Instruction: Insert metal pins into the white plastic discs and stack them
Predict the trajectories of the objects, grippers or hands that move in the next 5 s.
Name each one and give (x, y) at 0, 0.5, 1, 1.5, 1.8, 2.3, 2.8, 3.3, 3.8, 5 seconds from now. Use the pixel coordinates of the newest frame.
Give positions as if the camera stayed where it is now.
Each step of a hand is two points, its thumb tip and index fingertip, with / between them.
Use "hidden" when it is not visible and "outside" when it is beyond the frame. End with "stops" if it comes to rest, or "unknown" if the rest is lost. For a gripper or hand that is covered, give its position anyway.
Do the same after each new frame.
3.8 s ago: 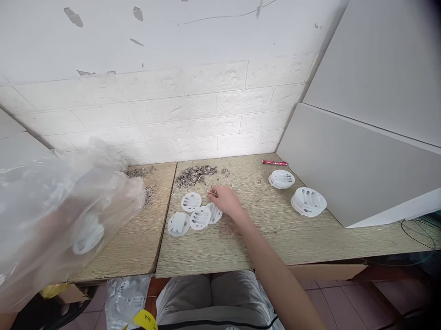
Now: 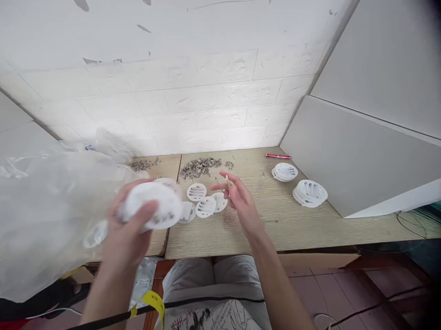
white plastic disc: (196, 192) (196, 192) (196, 192) (196, 192) (196, 192) (196, 192) (196, 192) (196, 192) (197, 190) (209, 170)
white plastic disc: (153, 205) (254, 208) (254, 199) (266, 195) stops
white plastic disc: hidden hidden (251, 211) (246, 209) (255, 202) stops
white plastic disc: hidden hidden hidden (232, 227) (224, 227) (238, 214) stops
white plastic disc: hidden (237, 216) (241, 220) (230, 244) (219, 242) (224, 240) (222, 233) stops
thin wooden stick tool: (227, 181) (253, 190) (271, 197) hidden hidden hidden (254, 281) (264, 266) hidden (223, 164)
left hand: (157, 194)/(151, 183) (254, 225)/(240, 198) (246, 228)/(244, 203) (243, 250)/(235, 221) (224, 240)/(224, 223) (233, 246)/(227, 219) (229, 241)/(225, 215) (180, 225)/(188, 221) (191, 178)/(192, 181) (210, 173)/(207, 171)
right hand: (229, 182)/(220, 172) (253, 203)/(247, 205) (259, 196)/(265, 191) (248, 225)/(244, 221) (240, 226)/(233, 219) (248, 223)/(245, 215) (247, 265)/(237, 260) (253, 258)/(248, 250) (210, 172)/(210, 174) (214, 166)/(212, 166)

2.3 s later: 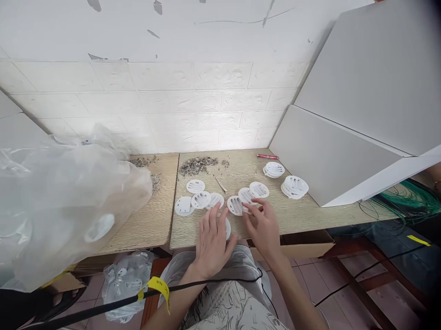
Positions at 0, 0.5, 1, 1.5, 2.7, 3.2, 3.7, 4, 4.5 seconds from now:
white plastic disc: (196, 186) (196, 186) (196, 186) (196, 185) (208, 166) (206, 166) (208, 168) (207, 171) (203, 174)
thin wooden stick tool: hidden (253, 257) (262, 243) hidden (222, 161) (223, 161) (222, 161) stops
left hand: (232, 232)/(227, 208) (229, 228)/(226, 204) (185, 214)/(193, 210) (192, 173)/(192, 177) (211, 168)/(207, 166) (209, 170)/(204, 164) (211, 171)/(207, 160) (210, 174)/(208, 163) (208, 170)/(205, 165)
right hand: (245, 211)/(243, 205) (247, 244)/(238, 242) (253, 236)/(247, 234) (209, 168)/(209, 171) (213, 162)/(211, 162) (214, 161)/(213, 162) (214, 162)/(213, 164) (212, 163)/(213, 166) (211, 160)/(213, 164)

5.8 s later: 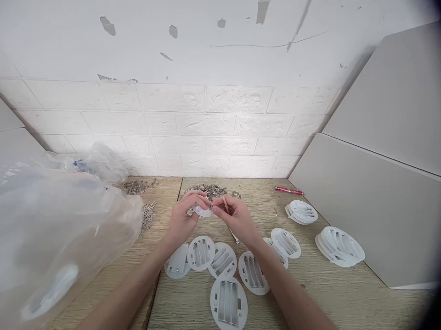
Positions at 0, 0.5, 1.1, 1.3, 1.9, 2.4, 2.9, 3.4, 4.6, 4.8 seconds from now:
white plastic disc: (202, 209) (202, 211) (205, 211) (204, 210) (208, 216) (206, 219) (207, 221) (207, 220) (204, 203) (203, 205)
thin wooden stick tool: (225, 204) (222, 209) (234, 199) (230, 201) (226, 206) (224, 206) (225, 203) (224, 205) (213, 204) (212, 206)
left hand: (203, 205)/(207, 212) (203, 205)/(208, 213) (211, 207)/(208, 201) (211, 206)/(208, 197) (214, 206)/(214, 203) (214, 207)/(214, 208) (213, 210)/(214, 211) (213, 213)/(214, 212) (199, 194)/(207, 198) (201, 195)/(207, 200)
right hand: (211, 207)/(212, 209) (210, 209)/(210, 213) (221, 199)/(222, 199) (219, 202)/(218, 202) (216, 204)/(214, 207) (210, 209)/(213, 211) (209, 210)/(215, 207) (210, 211)/(218, 209) (213, 206)/(208, 209) (213, 207)/(208, 213)

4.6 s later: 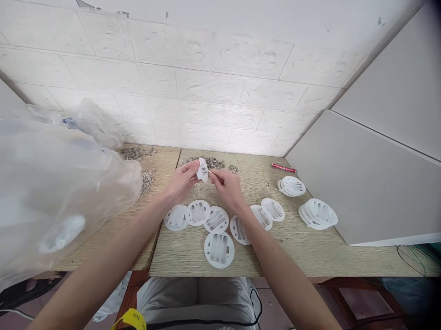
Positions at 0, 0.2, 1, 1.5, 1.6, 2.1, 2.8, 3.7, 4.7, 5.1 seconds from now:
white plastic disc: (203, 170) (202, 171) (205, 177) (194, 164) (192, 163) (189, 161) (185, 158) (182, 156) stops
white plastic disc: (176, 218) (176, 218) (176, 218) (176, 218) (176, 218) (173, 217) (193, 201) (176, 225) (195, 216) (215, 212)
thin wooden stick tool: (211, 172) (210, 175) (209, 179) (206, 180) hidden hidden hidden hidden hidden hidden
left hand: (199, 160)/(206, 166) (201, 161)/(206, 168) (208, 169)/(208, 170) (186, 151)/(194, 159) (183, 150)/(191, 158) (181, 148)/(188, 156) (175, 146)/(183, 153) (170, 146)/(179, 152) stops
right hand: (212, 174)/(205, 177) (211, 175)/(206, 181) (209, 179)/(208, 189) (202, 185)/(202, 185) (187, 208)/(190, 198) (170, 230)/(170, 210) (193, 210)/(195, 191) (174, 237)/(176, 217) (186, 235)/(190, 210) (207, 224)/(213, 207)

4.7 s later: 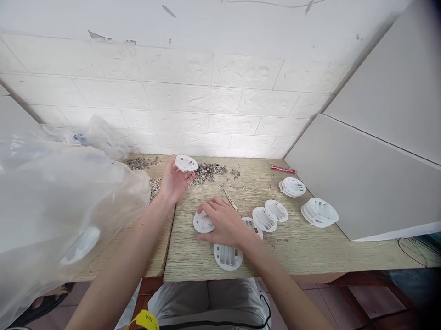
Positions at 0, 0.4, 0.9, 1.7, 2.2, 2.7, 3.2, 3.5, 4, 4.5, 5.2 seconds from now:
white plastic disc: (186, 163) (188, 164) (192, 166) (192, 168) (194, 168) (201, 173) (202, 185) (205, 189) (207, 184) (208, 183) (204, 219)
white plastic disc: (204, 222) (223, 217) (238, 215) (253, 226) (264, 216) (273, 209) stops
white plastic disc: (228, 253) (228, 253) (228, 253) (227, 253) (238, 240) (252, 229) stops
left hand: (175, 156)/(184, 160) (178, 155)/(186, 160) (182, 158)/(188, 162) (184, 159)/(191, 162) (186, 160)/(193, 162) (194, 165)/(200, 165) (209, 178)/(208, 175) (211, 182)/(212, 178) (208, 181)/(208, 181) (207, 181)/(207, 183) (203, 217)/(202, 214)
right hand: (197, 240)/(199, 215) (216, 228)/(220, 212) (231, 224)/(236, 207) (219, 265)/(217, 241) (228, 240)/(230, 228) (232, 193)/(229, 191) (207, 179)/(207, 180) (211, 182)/(212, 184) (214, 182)/(211, 182) (211, 180)/(208, 182) (209, 210)/(215, 206)

